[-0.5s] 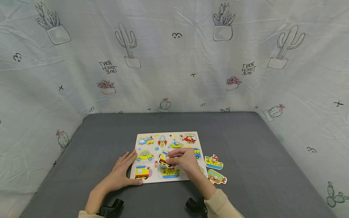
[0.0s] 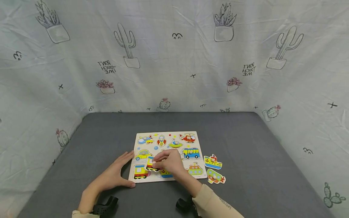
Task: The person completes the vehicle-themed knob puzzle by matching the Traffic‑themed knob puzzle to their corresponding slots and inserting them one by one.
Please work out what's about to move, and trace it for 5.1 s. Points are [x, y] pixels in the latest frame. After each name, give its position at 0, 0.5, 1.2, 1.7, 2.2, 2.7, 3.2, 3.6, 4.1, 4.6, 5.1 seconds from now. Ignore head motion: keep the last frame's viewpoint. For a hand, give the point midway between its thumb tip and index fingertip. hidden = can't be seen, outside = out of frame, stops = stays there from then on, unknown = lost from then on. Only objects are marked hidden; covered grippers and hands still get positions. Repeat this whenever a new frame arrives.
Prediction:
red and yellow train puzzle piece: [154, 164] [146, 171] [142, 172] stops
right hand: [150, 164] [142, 170] [137, 171] [137, 172] [137, 171] [141, 164] [202, 150] [212, 157] [212, 161] stops

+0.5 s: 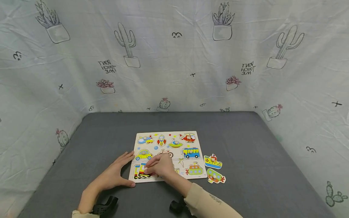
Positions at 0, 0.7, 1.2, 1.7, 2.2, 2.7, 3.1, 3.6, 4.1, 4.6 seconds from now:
right hand: [142, 169] [137, 171] [137, 171] [137, 171] [141, 164] [202, 150] [212, 157] [212, 161] stops

